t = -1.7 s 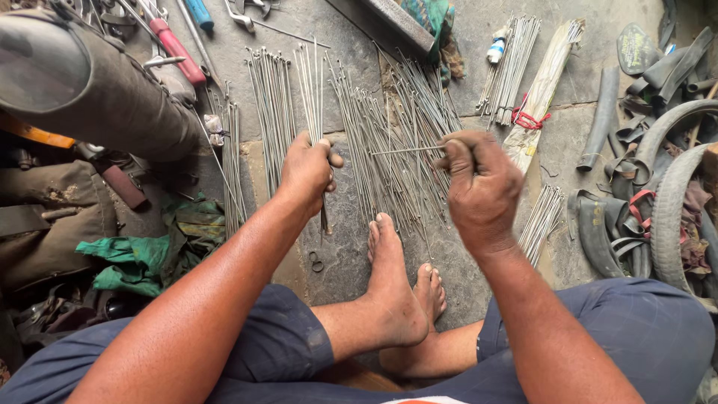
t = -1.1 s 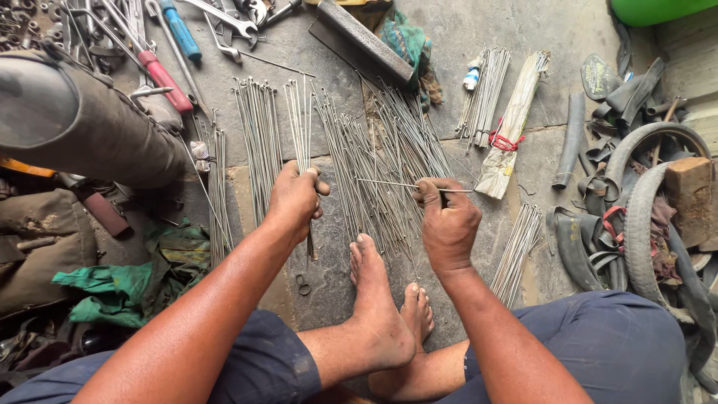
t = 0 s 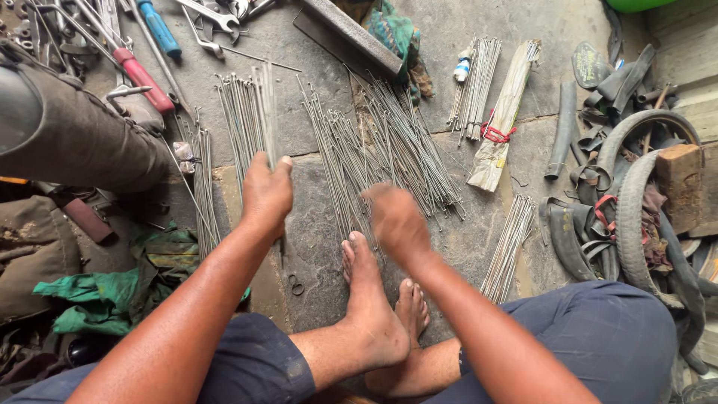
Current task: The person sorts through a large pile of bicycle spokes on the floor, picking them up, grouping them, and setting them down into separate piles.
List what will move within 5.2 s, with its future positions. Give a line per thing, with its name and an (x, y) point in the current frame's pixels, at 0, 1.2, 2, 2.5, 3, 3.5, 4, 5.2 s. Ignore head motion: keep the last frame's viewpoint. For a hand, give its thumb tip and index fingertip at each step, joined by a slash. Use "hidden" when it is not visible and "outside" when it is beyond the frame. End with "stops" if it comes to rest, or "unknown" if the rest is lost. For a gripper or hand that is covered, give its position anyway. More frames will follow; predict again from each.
bundle of silver spokes: (270, 155) (314, 175) (287, 176) stops
left hand: (285, 161)/(281, 168) (318, 178)/(322, 183) (298, 175)/(298, 177) (295, 177)/(294, 178) (295, 179)/(286, 170) (296, 179)/(296, 178) stops
right hand: (376, 205)/(367, 198) (387, 132)/(387, 121) (363, 182)/(367, 160) (393, 160)/(400, 155) (403, 156)/(406, 154) (394, 166)/(399, 165) (389, 168)/(397, 167) (396, 166)/(404, 162)

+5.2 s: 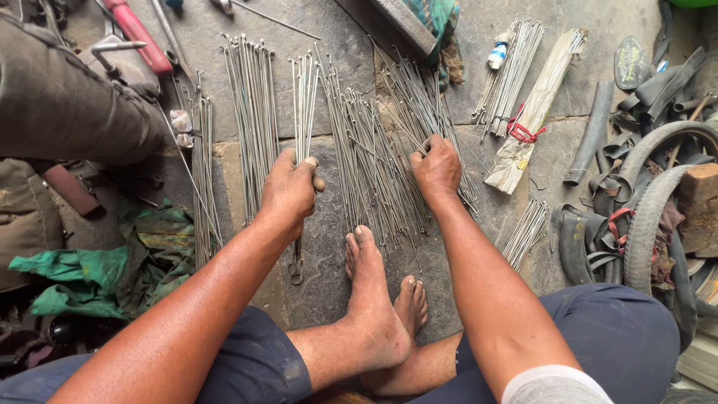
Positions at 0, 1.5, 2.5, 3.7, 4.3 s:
bundle of silver spokes: (302, 160) (325, 159) (275, 151) (237, 144) (227, 148)
a few steel spokes: (421, 140) (364, 109) hidden hidden hidden
left hand: (313, 163)/(314, 162) (333, 158)/(324, 153) (294, 147)/(290, 155) (245, 152)/(232, 140) (236, 169)/(209, 144)
right hand: (418, 154)/(428, 151) (342, 136)/(342, 141) (428, 179)/(433, 157) (448, 174)/(444, 168) (426, 180)/(430, 180)

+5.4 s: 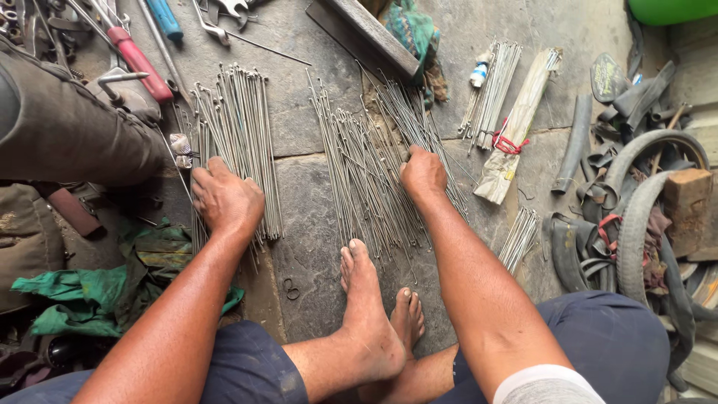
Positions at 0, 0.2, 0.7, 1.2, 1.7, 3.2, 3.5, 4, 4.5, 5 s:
bundle of silver spokes: (224, 174) (222, 171) (221, 172) (221, 172) (223, 168) (221, 151) stops
small bunch of dull spokes: hidden hidden hidden (397, 130) (483, 136) (487, 229) (471, 221) (478, 215) (498, 252) (445, 231)
single long steel spoke: hidden hidden hidden hidden hidden hidden hidden hidden (543, 252) (533, 242)
left hand: (248, 183)/(215, 162) (247, 182)/(216, 162) (248, 182)/(216, 163) (248, 183)/(217, 164) (251, 176)/(216, 154) (450, 271)/(448, 271) (443, 262)/(445, 256) (447, 261)/(446, 259) (459, 280)/(451, 271) (427, 254)/(416, 250)
right hand: (404, 163)/(410, 155) (389, 151)/(402, 141) (384, 150)/(392, 149) (391, 151)/(400, 147) (480, 137)/(473, 131) (493, 240)/(477, 220) (483, 214)/(470, 201) (519, 192)/(501, 195) (636, 223)/(614, 219) (633, 254)/(615, 247)

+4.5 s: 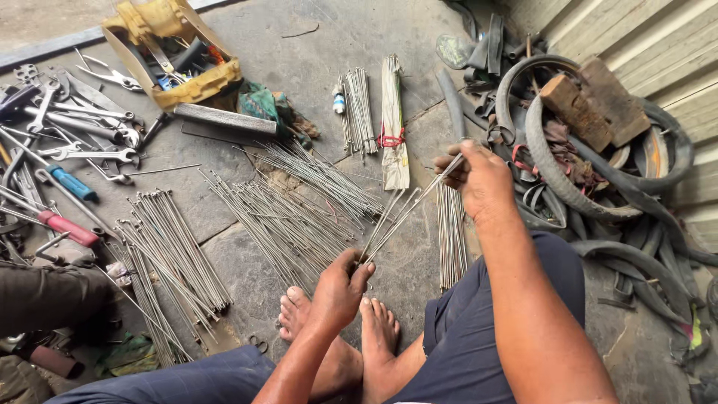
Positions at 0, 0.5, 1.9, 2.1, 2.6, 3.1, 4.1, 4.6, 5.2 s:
small bunch of dull spokes: (387, 224) (342, 233) (304, 225) (318, 264) (334, 235) (355, 239) (358, 110) (342, 105) (342, 105)
single long steel spoke: (413, 204) (426, 201) (406, 250) stops
single dark thin spoke: hidden hidden (420, 244) (428, 230) stops
left hand: (370, 264)/(364, 261) (336, 259)/(332, 261) (314, 243)/(324, 240) (298, 242)/(308, 237) (332, 257)/(341, 260) (347, 261)/(359, 265) (334, 251)/(337, 262) (350, 261)/(347, 268) (361, 267)/(355, 269)
right hand: (467, 143)/(454, 149) (501, 164)/(487, 167) (374, 251)/(377, 254) (337, 310)/(342, 316) (373, 247)/(365, 236) (358, 221)/(350, 217) (357, 108)/(362, 104) (339, 105)/(345, 95) (328, 209)/(332, 199)

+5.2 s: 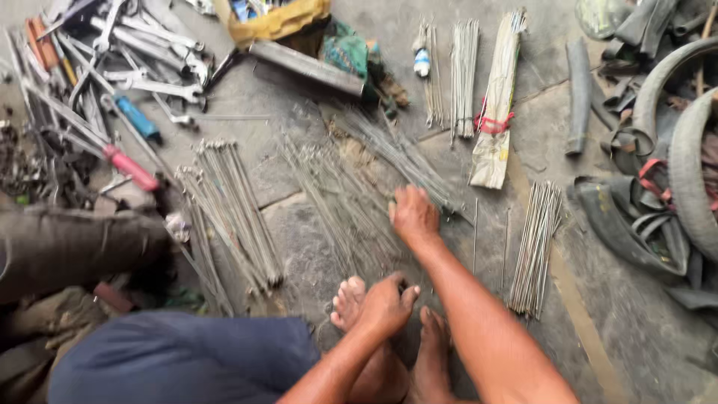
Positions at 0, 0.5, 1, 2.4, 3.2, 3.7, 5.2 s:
small bunch of thin spokes: (406, 196) (439, 197) (414, 286) (432, 315) (436, 312) (435, 306) (450, 176)
left hand: (416, 286)/(407, 282) (404, 273)/(401, 271) (410, 263)/(414, 261) (427, 301)/(441, 286) (435, 308)/(450, 293) (435, 303)/(448, 291) (403, 263)/(399, 256)
right hand: (390, 203)/(397, 192) (443, 196)/(440, 193) (422, 272)/(421, 275) (435, 328)/(438, 324) (433, 356)/(441, 344) (432, 354)/(442, 353) (448, 186)/(451, 184)

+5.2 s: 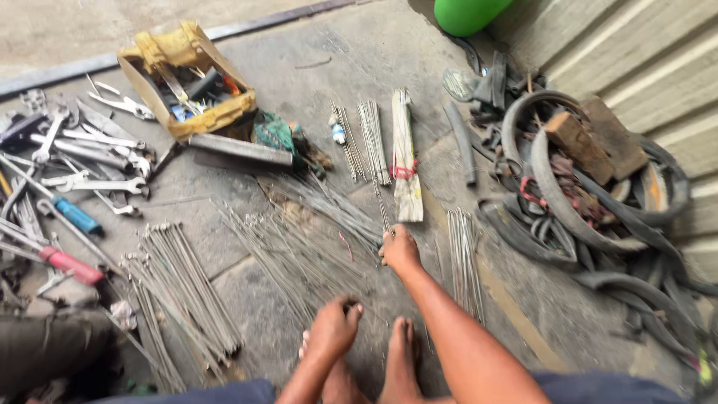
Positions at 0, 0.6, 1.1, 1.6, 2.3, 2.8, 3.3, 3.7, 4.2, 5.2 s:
single long steel spoke: (414, 294) (414, 294) (414, 294) (435, 285) (426, 245) (426, 245) (432, 240) (430, 215) hidden hidden
single dark thin spoke: (440, 264) (440, 264) (440, 264) (440, 264) (440, 264) (450, 275) hidden hidden hidden hidden
small bunch of thin spokes: (386, 224) (374, 146) hidden hidden hidden hidden hidden hidden hidden hidden
left hand: (360, 307)/(355, 303) (351, 315)/(348, 314) (350, 318)/(347, 316) (359, 323)/(354, 322) (357, 340)/(351, 337) (358, 338)/(352, 338) (363, 330)/(355, 329) (367, 327)/(362, 328) (329, 304)/(325, 301) (292, 303)/(275, 298)
right hand: (385, 233)/(389, 231) (375, 171)/(382, 162) (415, 290)/(424, 289) (436, 275)/(435, 255) (445, 299)/(443, 298) (440, 287)/(450, 286) (431, 249)/(426, 245) (446, 235)/(443, 232) (402, 278)/(405, 266) (334, 282)/(336, 274)

